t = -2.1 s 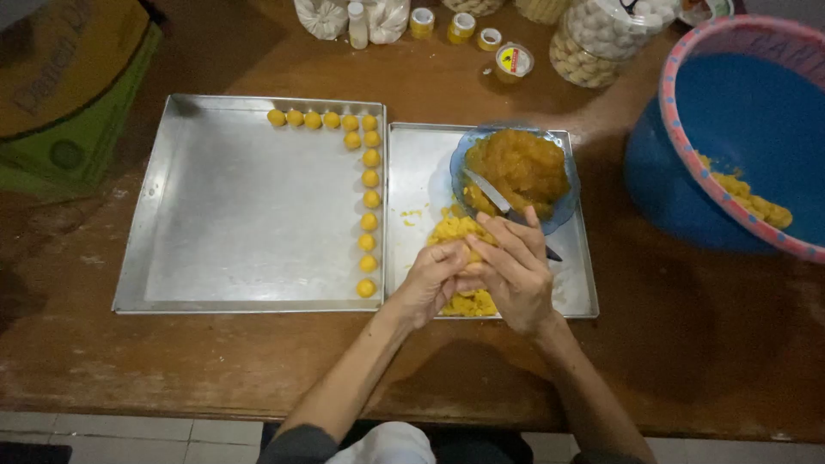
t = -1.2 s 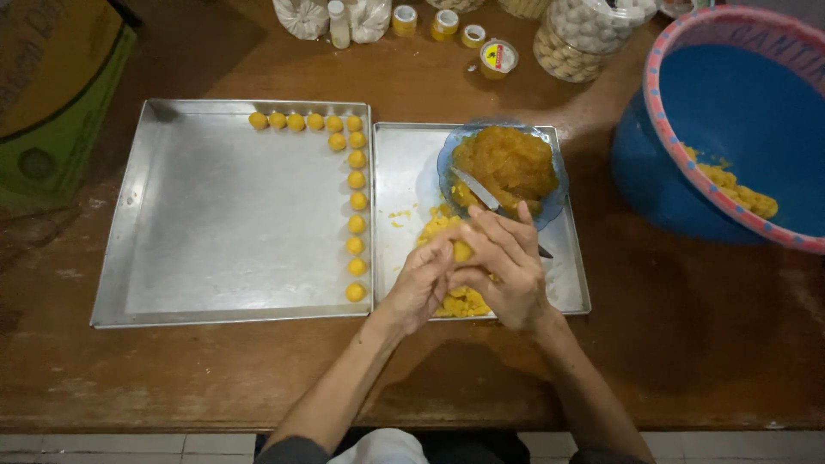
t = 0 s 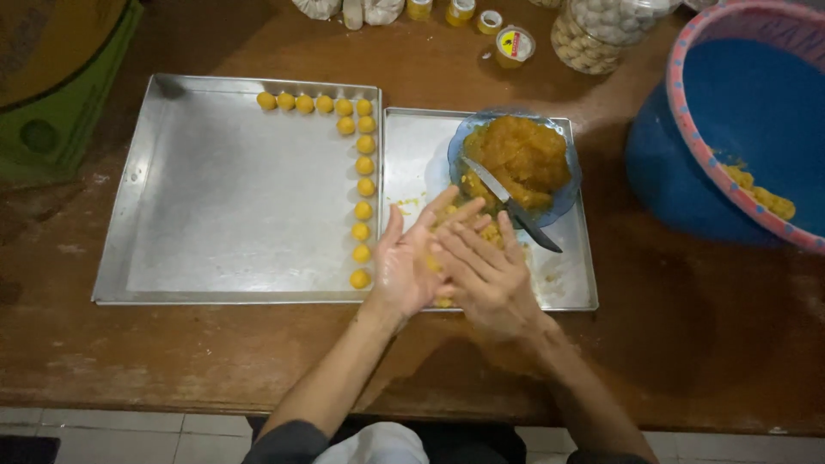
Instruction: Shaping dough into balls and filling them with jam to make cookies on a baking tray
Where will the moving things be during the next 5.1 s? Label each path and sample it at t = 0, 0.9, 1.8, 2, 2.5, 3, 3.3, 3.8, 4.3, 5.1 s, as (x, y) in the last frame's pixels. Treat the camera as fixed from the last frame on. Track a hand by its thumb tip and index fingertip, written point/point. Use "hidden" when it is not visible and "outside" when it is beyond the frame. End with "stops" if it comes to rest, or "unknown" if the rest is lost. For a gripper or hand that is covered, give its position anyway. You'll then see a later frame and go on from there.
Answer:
yellow dough ball: (433, 262) hidden (437, 266) (460, 249) (475, 247) (465, 253) (460, 256) (450, 262) (467, 258) (426, 273)
left hand: (387, 204)/(453, 188) (385, 204)/(450, 187) (402, 208)/(460, 192) (440, 220)/(473, 206) (474, 237)/(496, 230) (407, 206)/(461, 191) (394, 204)/(458, 186) (418, 212)/(466, 205) (440, 214)/(494, 219) (395, 206)/(450, 190)
right hand: (430, 296)/(432, 250) (415, 328)/(401, 271) (432, 284)/(432, 250) (454, 262)/(461, 236) (460, 273)/(470, 225) (409, 358)/(392, 281) (420, 365)/(397, 297) (442, 273)/(444, 241) (447, 269)/(460, 240) (443, 299)/(425, 273)

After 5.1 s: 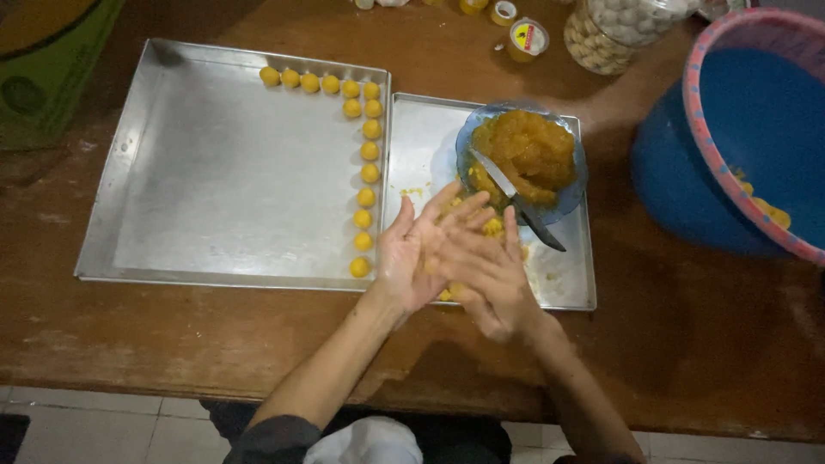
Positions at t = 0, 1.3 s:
left hand: (401, 195)/(458, 182) (234, 179)/(270, 149)
right hand: (449, 293)/(431, 265) (339, 276)/(334, 258)

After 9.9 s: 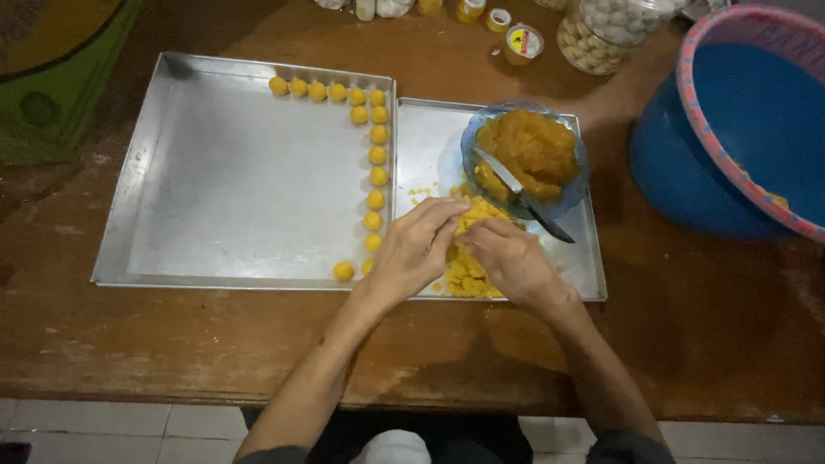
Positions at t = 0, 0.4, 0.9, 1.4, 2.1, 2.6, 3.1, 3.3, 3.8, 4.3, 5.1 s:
piece of yellow dough: hidden hidden hidden hidden hidden (499, 208) (490, 210) (478, 205) (478, 211) (481, 215) (486, 221)
left hand: (457, 224)/(470, 208) (471, 238)/(479, 216) (462, 240)/(470, 215) (465, 236)/(473, 221) (489, 221)/(499, 196) (493, 205)/(504, 188) (489, 211)/(500, 195) (482, 203)/(497, 180) (480, 222)/(493, 195) (489, 228)/(500, 191) (474, 227)/(489, 204)
right hand: (465, 251)/(461, 243) (476, 242)/(471, 219) (466, 266)/(470, 241) (479, 246)/(473, 241) (501, 228)/(499, 210) (503, 223)/(507, 209) (504, 222)/(503, 214) (491, 229)/(496, 210) (492, 211)/(487, 202) (496, 219)/(493, 219) (497, 225)/(496, 212)

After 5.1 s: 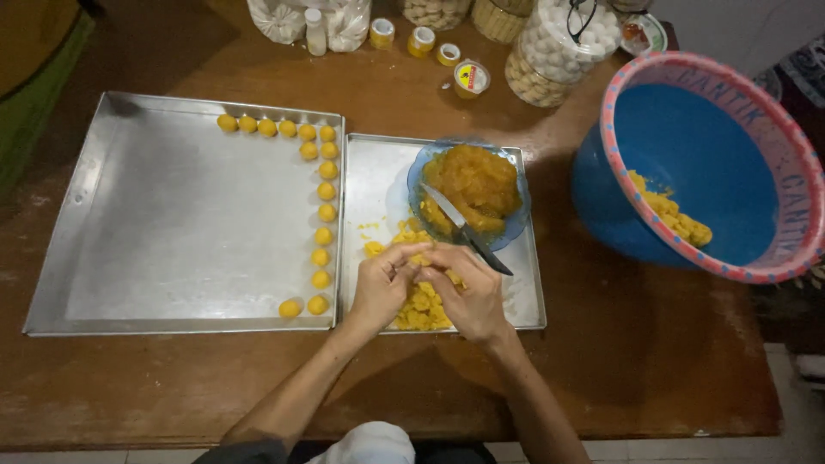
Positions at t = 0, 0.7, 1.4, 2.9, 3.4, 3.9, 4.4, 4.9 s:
piece of yellow dough: (420, 259) (420, 258) (422, 265) (424, 263) (422, 259) (425, 262) (404, 249) (403, 249)
left hand: (414, 262)/(427, 240) (418, 260)/(428, 237) (427, 270)/(436, 236) (420, 262)/(434, 236) (418, 262)/(427, 241) (423, 266)/(429, 233) (399, 245)/(408, 228) (408, 251)/(410, 236)
right hand: (426, 265)/(424, 254) (425, 264)/(423, 250) (428, 266)/(425, 263) (428, 262)/(428, 259) (425, 267)/(430, 254) (427, 264)/(428, 256) (460, 244)/(458, 230) (477, 247)/(466, 230)

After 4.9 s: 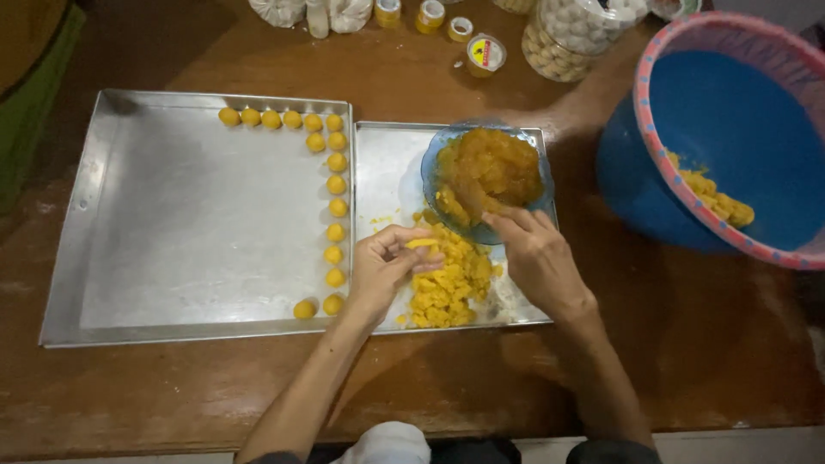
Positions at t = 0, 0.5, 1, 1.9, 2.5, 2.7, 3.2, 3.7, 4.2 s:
piece of yellow dough: (423, 245) (422, 246) (417, 240) (421, 247) (421, 244) (422, 243) (441, 244) (440, 258) (450, 258)
left hand: (428, 247)/(430, 230) (428, 249)/(429, 233) (418, 243)/(423, 225) (421, 244)/(424, 229) (421, 246)/(424, 226) (421, 245)/(424, 224) (445, 258)/(444, 223) (444, 263)/(453, 244) (450, 268)/(458, 231)
right hand: (501, 239)/(489, 222) (492, 230)/(489, 216) (457, 270)/(458, 260) (459, 263)/(454, 264) (460, 260)/(449, 256) (466, 259)/(460, 262) (457, 257)/(457, 241) (458, 269)/(455, 243) (468, 258)/(459, 247)

